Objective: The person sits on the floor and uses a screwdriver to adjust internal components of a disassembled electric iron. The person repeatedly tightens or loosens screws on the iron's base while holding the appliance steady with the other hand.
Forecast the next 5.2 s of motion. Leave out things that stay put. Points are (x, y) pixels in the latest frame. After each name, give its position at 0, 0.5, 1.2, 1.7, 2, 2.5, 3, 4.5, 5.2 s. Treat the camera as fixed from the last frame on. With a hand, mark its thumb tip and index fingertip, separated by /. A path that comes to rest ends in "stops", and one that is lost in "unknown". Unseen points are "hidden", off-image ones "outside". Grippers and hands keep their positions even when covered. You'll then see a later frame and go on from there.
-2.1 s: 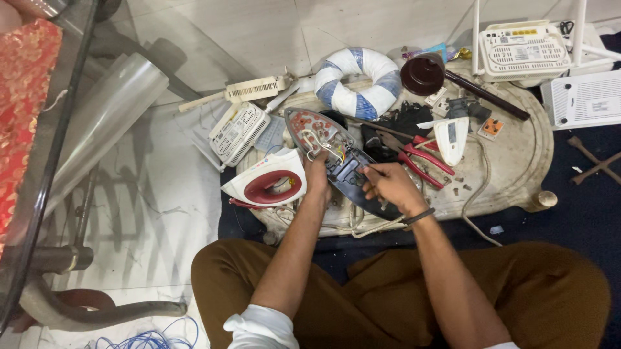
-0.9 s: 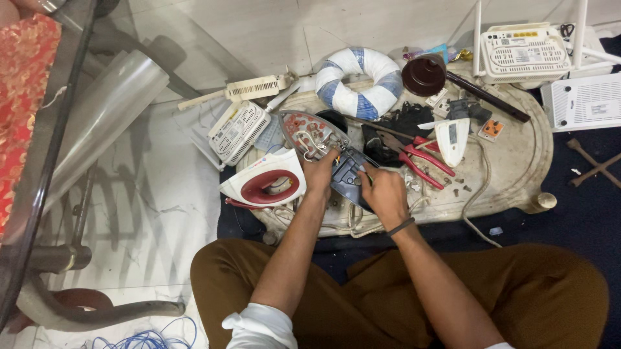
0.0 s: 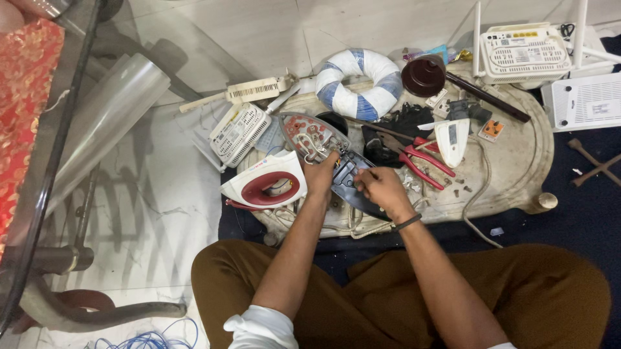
right hand: (360, 172)/(356, 184) (358, 172)/(365, 166) (361, 170)/(365, 174) (357, 172)/(369, 177) (364, 170)/(368, 176) (363, 170)/(367, 169) (360, 173)/(368, 170) (359, 172)/(364, 163) (359, 172)/(363, 162)

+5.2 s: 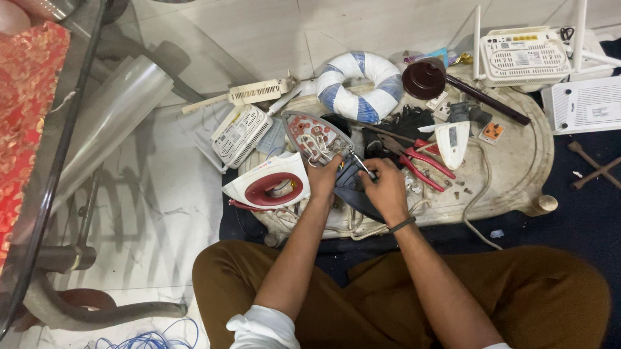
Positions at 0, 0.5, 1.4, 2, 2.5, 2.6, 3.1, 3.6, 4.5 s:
metal iron soleplate with wiring: (315, 137) (317, 136) (314, 129) (314, 129) (328, 137) (326, 134) (332, 127) (317, 123) (320, 123)
dark plastic iron base cover: (356, 186) (360, 188) (364, 189) (366, 190) (367, 192) (367, 191) (366, 175) (358, 158) (372, 160)
green-handled screwdriver: (365, 168) (376, 163) (379, 161) (374, 159) (378, 160) (378, 160) (378, 153) (369, 141) (337, 187)
left hand: (340, 156)/(329, 144) (340, 155)/(324, 143) (339, 152)/(313, 141) (332, 155)/(309, 145) (340, 159)/(319, 149) (339, 159)/(317, 148) (343, 154)/(322, 142) (337, 146)/(322, 133) (336, 145)/(322, 134)
right hand: (361, 174)/(365, 164) (369, 172)/(377, 158) (375, 168)/(379, 164) (374, 165)/(378, 161) (375, 169)/(381, 164) (374, 168)/(380, 163) (379, 156)/(382, 149) (373, 144)/(373, 138) (351, 184)/(339, 175)

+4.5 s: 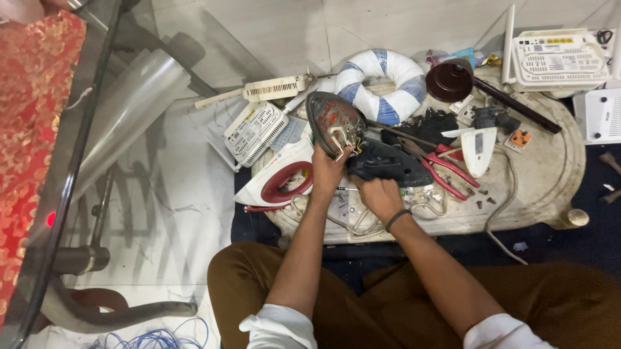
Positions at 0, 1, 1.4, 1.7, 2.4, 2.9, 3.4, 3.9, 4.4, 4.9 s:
metal iron soleplate with wiring: (335, 123) (336, 128) (335, 129) (334, 129) (343, 135) (339, 138) stops
dark plastic iron base cover: (387, 164) (394, 171) (394, 172) (399, 169) (390, 181) (387, 179) stops
green-handled screwdriver: (349, 189) (345, 210) (350, 207) (371, 192) (391, 163) (395, 159) (399, 167) (394, 167) (390, 167) (388, 167)
left hand: (351, 147)/(337, 135) (355, 153)/(337, 138) (353, 154)/(337, 140) (352, 157)/(339, 141) (356, 163)/(347, 148) (357, 163)/(350, 149) (354, 164)/(351, 153) stops
right hand: (364, 187)/(352, 177) (350, 215)/(348, 210) (349, 213)/(348, 206) (364, 197)/(359, 188) (392, 167)/(392, 156) (399, 165)/(397, 154) (394, 166)/(399, 154) (386, 165)/(392, 156) stops

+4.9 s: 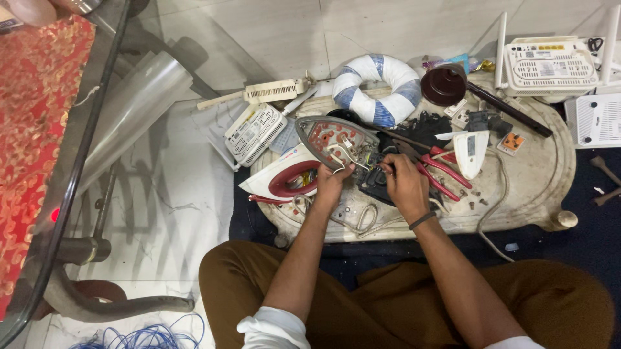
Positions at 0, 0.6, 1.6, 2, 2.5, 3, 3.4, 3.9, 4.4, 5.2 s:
green-handled screwdriver: (384, 168) (391, 164) (384, 176) (385, 172) (384, 173) (383, 173) (384, 174) (385, 177) (400, 186) (383, 177)
right hand: (385, 167)/(388, 161) (390, 165)/(394, 161) (379, 181)/(380, 177) (383, 177)/(382, 182) (382, 178)/(379, 181) (381, 178)/(378, 181) (382, 178)/(379, 188) (381, 180)/(386, 186) (390, 179)/(382, 173) (385, 181)/(384, 192)

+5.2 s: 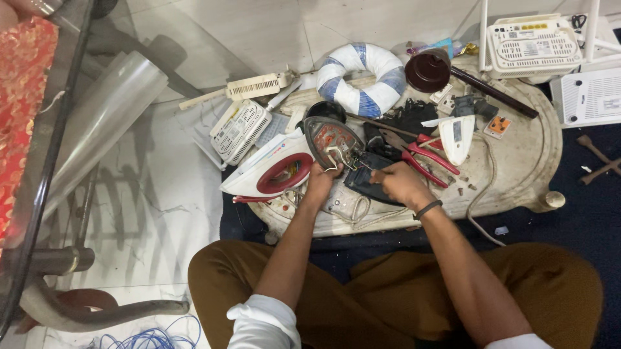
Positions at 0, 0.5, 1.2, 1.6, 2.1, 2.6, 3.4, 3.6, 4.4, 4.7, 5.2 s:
left hand: (343, 166)/(343, 158) (342, 167)/(341, 160) (342, 167)/(341, 158) (335, 165)/(335, 151) (332, 152)/(339, 151) (333, 153)/(337, 145) (327, 151)/(336, 150) stops
right hand: (373, 173)/(373, 184) (371, 180)/(381, 184) (375, 173)/(377, 185) (374, 175)/(376, 190) (370, 177)/(377, 189) (371, 180)/(381, 191) (370, 177)/(383, 187) (367, 184)/(378, 179) (374, 181)/(381, 171) (375, 178)/(382, 181) (381, 174)/(374, 193)

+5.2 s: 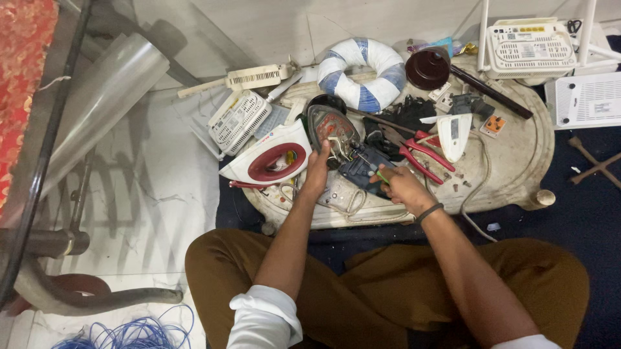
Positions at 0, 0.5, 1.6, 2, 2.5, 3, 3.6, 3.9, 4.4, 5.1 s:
left hand: (325, 143)/(335, 143) (321, 143)/(333, 141) (322, 146)/(333, 144) (322, 147)/(333, 146) (328, 148)/(338, 150) (332, 149)/(339, 153) (337, 151)/(343, 153) (339, 151)/(345, 151) (340, 151)/(347, 150) (338, 149)/(342, 155)
right hand: (381, 166)/(373, 184) (380, 171)/(372, 185) (374, 171)/(372, 181) (375, 169)/(360, 175) (372, 171)/(371, 187) (375, 169)/(383, 180) (369, 171)/(375, 188) (366, 173)/(376, 190) (369, 175)/(380, 189) (367, 176)/(375, 176)

